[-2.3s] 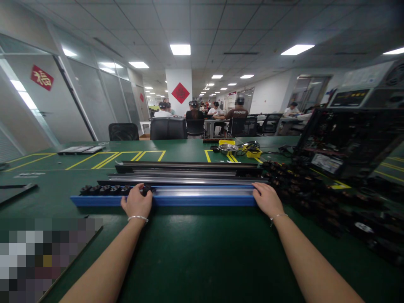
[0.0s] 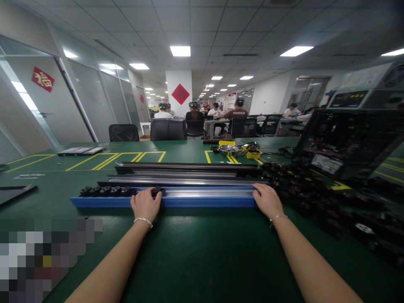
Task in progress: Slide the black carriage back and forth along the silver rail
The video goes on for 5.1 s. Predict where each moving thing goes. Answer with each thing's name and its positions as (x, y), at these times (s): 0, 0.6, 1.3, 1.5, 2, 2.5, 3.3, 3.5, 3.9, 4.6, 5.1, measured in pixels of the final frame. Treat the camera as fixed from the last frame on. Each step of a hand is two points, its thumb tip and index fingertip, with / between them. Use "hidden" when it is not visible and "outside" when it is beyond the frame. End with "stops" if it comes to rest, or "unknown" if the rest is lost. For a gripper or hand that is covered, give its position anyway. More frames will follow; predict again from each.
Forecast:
black wheeled carriage: (158, 192) (162, 191) (166, 191) (168, 191) (172, 191) (175, 191) (181, 191) (181, 191) (184, 191) (186, 191) (187, 191)
left hand: (159, 193)/(154, 190) (163, 193)/(158, 190) (164, 193)/(162, 191) (165, 193)/(163, 191) (168, 194)/(167, 191) (170, 196)/(170, 191) (176, 199)/(176, 194) (176, 200)/(177, 194) (177, 201)/(179, 194) (179, 202)/(182, 194) (180, 203)/(183, 194)

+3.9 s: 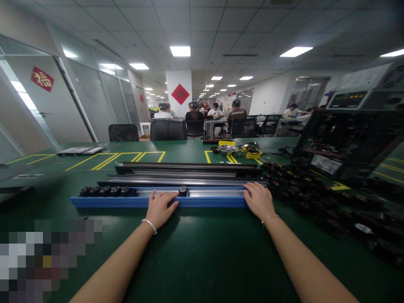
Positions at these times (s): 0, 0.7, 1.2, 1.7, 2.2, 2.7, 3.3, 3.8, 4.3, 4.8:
black wheeled carriage: (184, 191) (186, 191) (187, 191) (189, 191) (191, 191) (194, 191) (196, 191) (198, 191) (202, 191) (204, 191)
right hand: (246, 191)/(242, 187) (196, 205)/(191, 195) (198, 207)/(191, 195) (199, 207)/(193, 196) (201, 207)/(195, 196) (203, 207)/(197, 196) (206, 207)/(199, 196) (207, 206)/(200, 196) (211, 206)/(204, 196) (214, 204)/(207, 196)

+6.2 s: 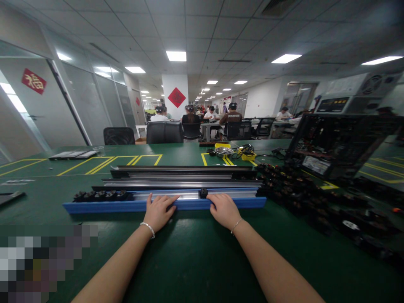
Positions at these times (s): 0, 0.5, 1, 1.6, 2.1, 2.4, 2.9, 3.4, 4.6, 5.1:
black wheeled carriage: (203, 194) (205, 194) (208, 194) (210, 193) (212, 193) (213, 193) (215, 193) (217, 193) (223, 193) (226, 193)
right hand: (212, 204)/(206, 199) (214, 203)/(208, 199) (215, 202)/(210, 199) (217, 201)/(213, 199) (219, 201)/(215, 199) (219, 200)/(216, 200) (221, 200)/(219, 200) (216, 196)/(219, 192) (221, 194)/(223, 191) (224, 194)/(226, 190)

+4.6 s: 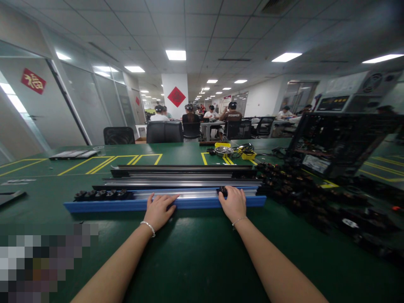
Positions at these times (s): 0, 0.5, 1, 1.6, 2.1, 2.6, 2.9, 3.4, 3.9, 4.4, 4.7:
black wheeled carriage: (223, 192) (226, 192) (228, 192) (231, 192) (233, 191) (235, 191) (236, 191) (237, 191) (240, 191) (242, 190) (244, 190)
right hand: (221, 193)/(223, 190) (224, 192)/(226, 189) (227, 192)/(228, 189) (229, 192)/(231, 189) (231, 191)/(232, 190) (232, 192)/(234, 191) (233, 192)/(234, 190) (235, 191)/(236, 191) (237, 191)/(238, 191) (239, 191)/(241, 190) (241, 191)/(243, 189)

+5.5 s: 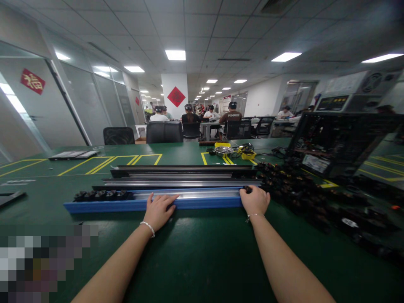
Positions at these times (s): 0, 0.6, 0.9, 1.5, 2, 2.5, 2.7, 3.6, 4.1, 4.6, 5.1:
black wheeled carriage: (248, 190) (251, 190) (254, 190) (257, 190) (260, 190) (264, 190) (264, 190) (289, 188) (303, 191) hidden hidden
left hand: (174, 205)/(179, 195) (174, 205)/(179, 195) (173, 205)/(179, 195) (174, 205)/(179, 195) (174, 205)/(179, 195) (173, 206)/(179, 196) (173, 205)/(179, 195) (173, 205)/(179, 195) (174, 205)/(179, 196) (150, 193)/(145, 186) (133, 192)/(124, 188)
right hand: (246, 191)/(247, 189) (248, 190)/(250, 188) (250, 190)/(252, 188) (253, 190)/(255, 188) (257, 189)/(258, 187) (260, 190)/(261, 187) (261, 189)/(262, 187) (285, 189)/(290, 183) (300, 192)/(301, 188) (266, 187)/(266, 180) (253, 190)/(248, 186)

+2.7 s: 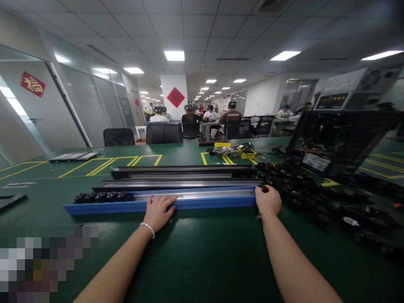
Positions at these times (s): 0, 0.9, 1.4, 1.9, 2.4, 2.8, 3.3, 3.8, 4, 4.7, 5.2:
black wheeled carriage: (264, 189) (290, 187) (303, 189) hidden hidden hidden hidden hidden hidden hidden hidden
left hand: (174, 206)/(179, 196) (174, 206)/(179, 196) (174, 206)/(179, 197) (150, 194)/(145, 187) (133, 193)/(124, 189) (127, 195)/(120, 192) (128, 196)/(122, 193) (130, 195)/(125, 192) (133, 195)/(128, 192) (139, 195)/(135, 192) (140, 195)/(137, 192)
right hand: (261, 188)/(262, 187) (285, 188)/(290, 182) (300, 191)/(301, 186) (266, 186)/(266, 179) (254, 190)/(248, 185) (255, 191)/(250, 186) (255, 191)/(251, 186) (256, 190)/(256, 183) (258, 190)/(257, 184) (264, 188)/(262, 185) (269, 187)/(268, 185)

